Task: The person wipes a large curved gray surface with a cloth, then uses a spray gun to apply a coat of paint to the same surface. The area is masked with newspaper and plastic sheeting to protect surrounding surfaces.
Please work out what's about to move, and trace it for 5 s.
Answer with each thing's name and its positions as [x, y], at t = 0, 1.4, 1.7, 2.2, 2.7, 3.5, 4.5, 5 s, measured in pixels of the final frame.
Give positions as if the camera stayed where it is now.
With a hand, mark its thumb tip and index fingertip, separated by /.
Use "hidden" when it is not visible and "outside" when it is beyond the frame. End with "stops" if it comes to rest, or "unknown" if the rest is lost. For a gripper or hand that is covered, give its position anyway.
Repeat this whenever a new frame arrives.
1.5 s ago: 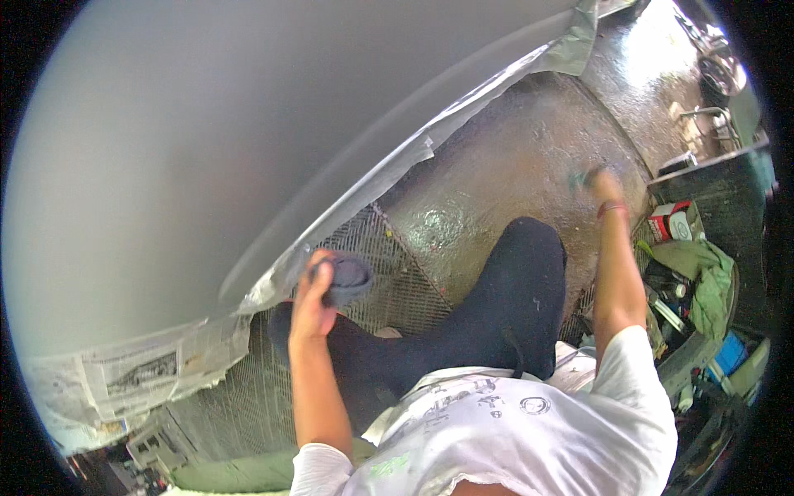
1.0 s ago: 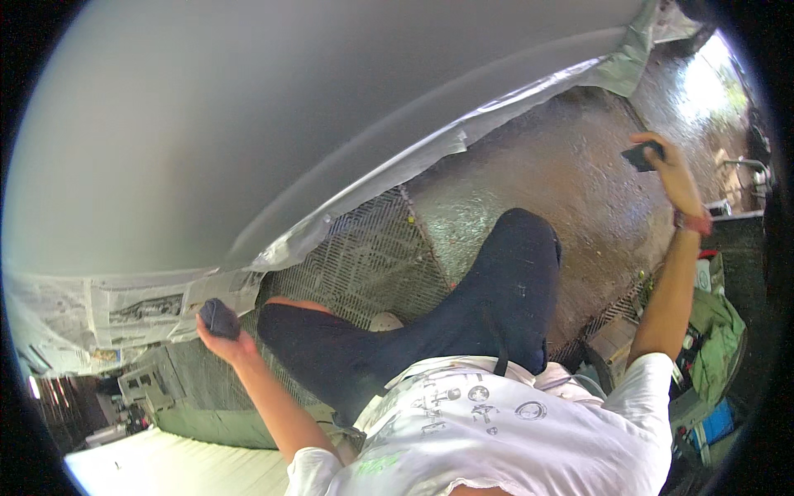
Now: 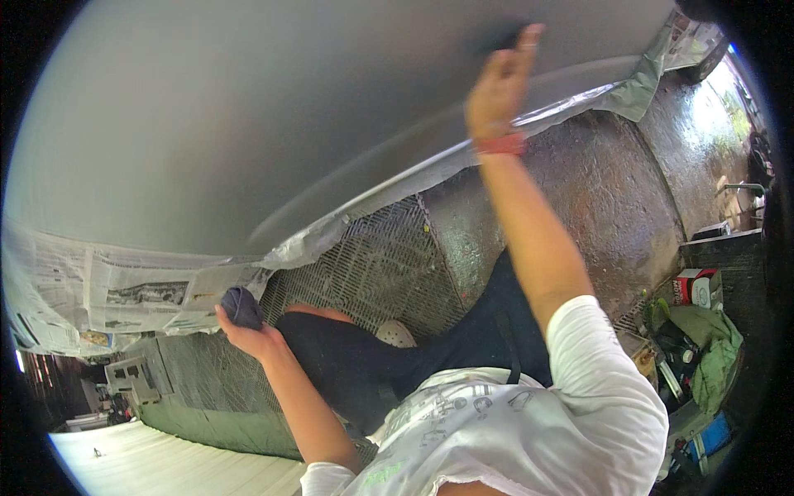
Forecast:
dark blue-gray cloth: [241, 308] [243, 290] [243, 308] hidden hidden hidden hidden [415, 326]
black sanding pad: [509, 41] [355, 22] [585, 32] [544, 68] [529, 76] [618, 10] [607, 80] [553, 76]
left hand: [215, 307]/[226, 294] [214, 288]/[222, 280] [220, 301]/[224, 292] unknown
right hand: [494, 53]/[530, 29] [339, 57]/outside [573, 21]/[599, 34] [530, 59]/[558, 67] [511, 69]/[549, 73] [600, 12]/[631, 9] [617, 72]/[615, 85] [556, 71]/[571, 77]

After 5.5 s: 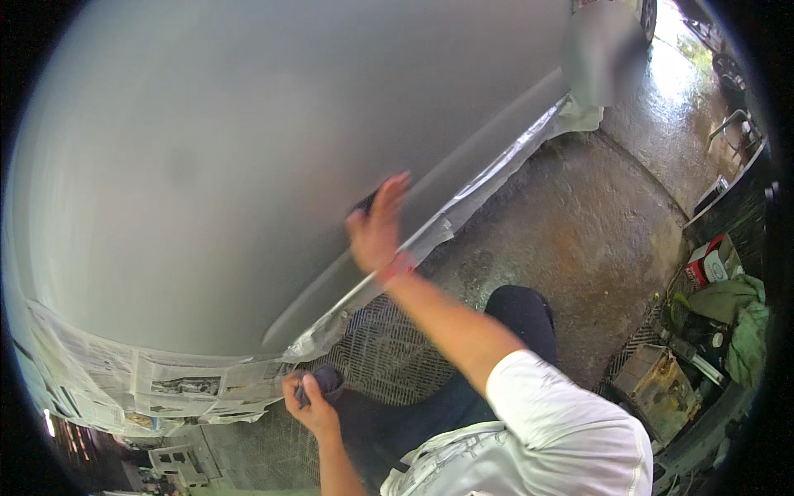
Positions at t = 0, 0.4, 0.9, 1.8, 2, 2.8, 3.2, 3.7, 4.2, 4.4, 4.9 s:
dark blue-gray cloth: [323, 382] [299, 404] [301, 403] [300, 399] [298, 397] [294, 418] [293, 423] [296, 415] [296, 401] [291, 415] [291, 410]
black sanding pad: [368, 203] [303, 138] [301, 211] [270, 296] [241, 281] [331, 289] [371, 265] [318, 286] [342, 287] [354, 270] [392, 221]
left hand: [306, 378]/[307, 388] [279, 401]/[289, 404] [283, 401]/[294, 405] [285, 398]/[293, 403] [285, 397]/[295, 402] [278, 419]/[288, 420] [275, 426]/[285, 426] [277, 417]/[287, 415] [275, 399]/[281, 399] [271, 412]/[281, 415] [271, 406]/[281, 411]
right hand: [363, 202]/[404, 171] [284, 168]/[302, 112] [295, 239]/[288, 201] [293, 328]/[259, 314] [262, 333]/[230, 304] [351, 319]/[319, 311] [395, 288]/[362, 282] [325, 317]/[306, 294] [351, 267]/[381, 260] [416, 193]/[444, 188] [440, 158]/[466, 156]

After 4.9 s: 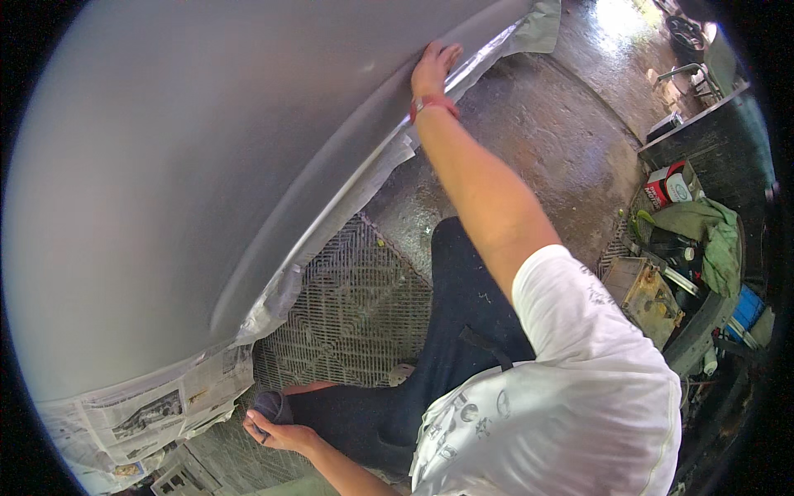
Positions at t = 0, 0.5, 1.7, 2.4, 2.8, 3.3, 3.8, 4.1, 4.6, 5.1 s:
dark blue-gray cloth: [270, 408] [266, 394] [273, 385] [364, 261] [525, 282] [318, 92] outside outside outside [310, 95]
black sanding pad: [340, 145] [388, 79] [258, 118] [644, 286] hidden hidden hidden hidden hidden hidden
left hand: [247, 411]/[260, 412] [244, 394]/[255, 395] [251, 385]/[264, 390] [332, 262]/[349, 239] [518, 301]/[518, 249] [266, 312]/[250, 293] [324, 327]/[296, 313] [401, 293]/[349, 262] [385, 259]/[351, 231] [409, 238]/[380, 210]
right hand: [390, 72]/[416, 71] [372, 84]/[408, 65] [240, 167]/[231, 104] [656, 284]/[655, 265] [629, 337]/[630, 309] [311, 122]/[319, 70] [230, 51]/outside outside outside [300, 126]/[282, 90]

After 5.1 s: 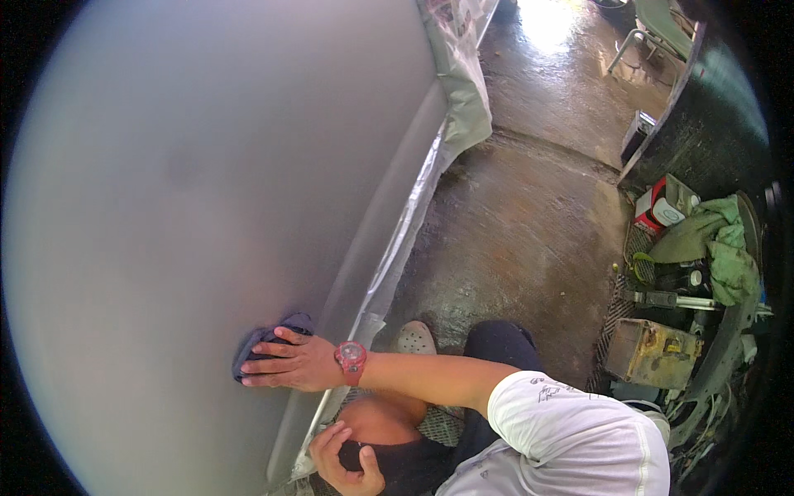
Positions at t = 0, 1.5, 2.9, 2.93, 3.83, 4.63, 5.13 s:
dark blue-gray cloth: [269, 346] [434, 137] [367, 233] [350, 256] [245, 445] [240, 470] outside
left hand: [367, 447]/[343, 431] [342, 467]/[323, 450] outside outside outside outside/[278, 488] outside
right hand: [275, 368]/[246, 359] [436, 108]/[446, 113] [351, 241]/[371, 207] [339, 265]/[359, 230] [270, 460]/[236, 452] [260, 484]/[241, 494] [366, 430]/[340, 396]

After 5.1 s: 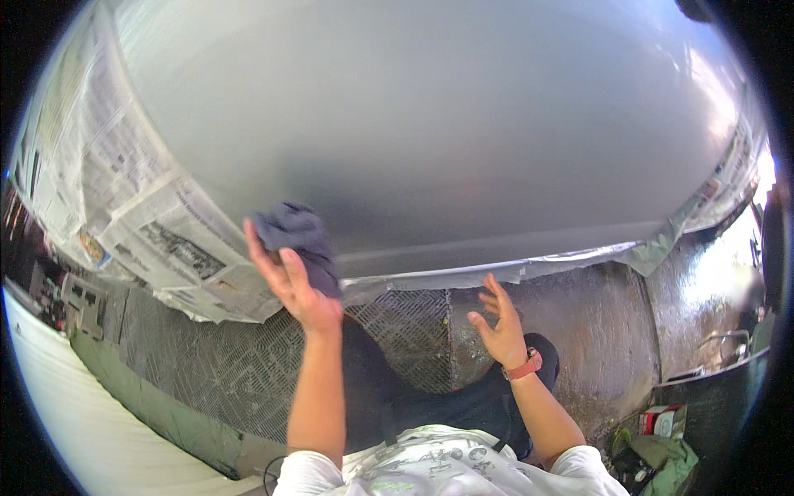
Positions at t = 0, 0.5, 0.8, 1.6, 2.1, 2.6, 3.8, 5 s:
dark blue-gray cloth: [299, 242] [501, 315] [441, 336] [471, 73] [472, 192] [313, 245] [327, 272] [468, 243]
left hand: [281, 250]/[253, 219] [497, 319]/[494, 306] [428, 316]/[445, 315] [510, 145]/[491, 75] [511, 231]/[490, 191] [342, 237]/[316, 247] [321, 271]/[326, 274] [433, 244]/[452, 239]
right hand: [471, 317]/[491, 278] [527, 312]/[503, 294] [454, 322]/[462, 297] [486, 334]/[493, 319] [487, 341]/[493, 324] stops

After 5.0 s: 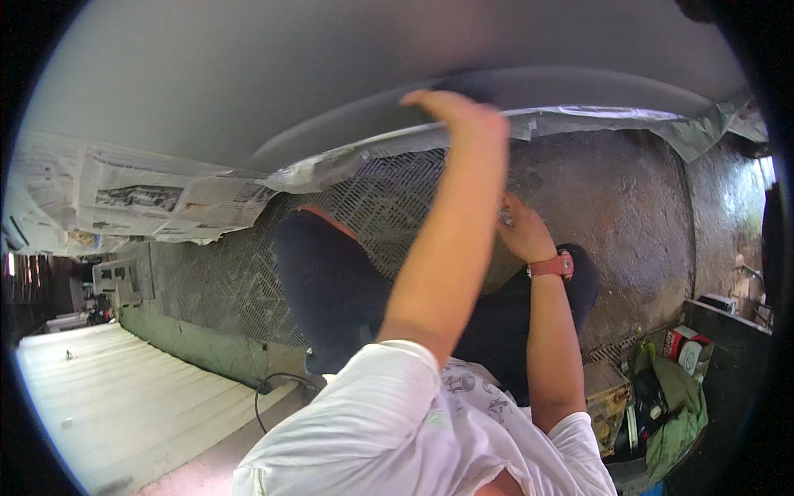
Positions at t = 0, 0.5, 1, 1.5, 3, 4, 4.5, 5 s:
dark blue-gray cloth: [452, 91] [333, 82] [205, 161] [230, 28] [391, 117] [700, 76] [510, 71] [552, 98]
left hand: [398, 96]/[433, 89] [384, 71]/[323, 75] [198, 144]/[207, 159] [303, 19]/[221, 7] [391, 131]/[405, 115] [282, 259]/[272, 246] [276, 251]/[262, 234] [287, 255]/[269, 235]
right hand: [492, 217]/[500, 193] [475, 211]/[483, 185] [484, 212]/[492, 188] [478, 208]/[488, 185] [459, 199]/[476, 160] [692, 58]/[712, 65] [483, 74]/[532, 68] [563, 90]/[581, 100]

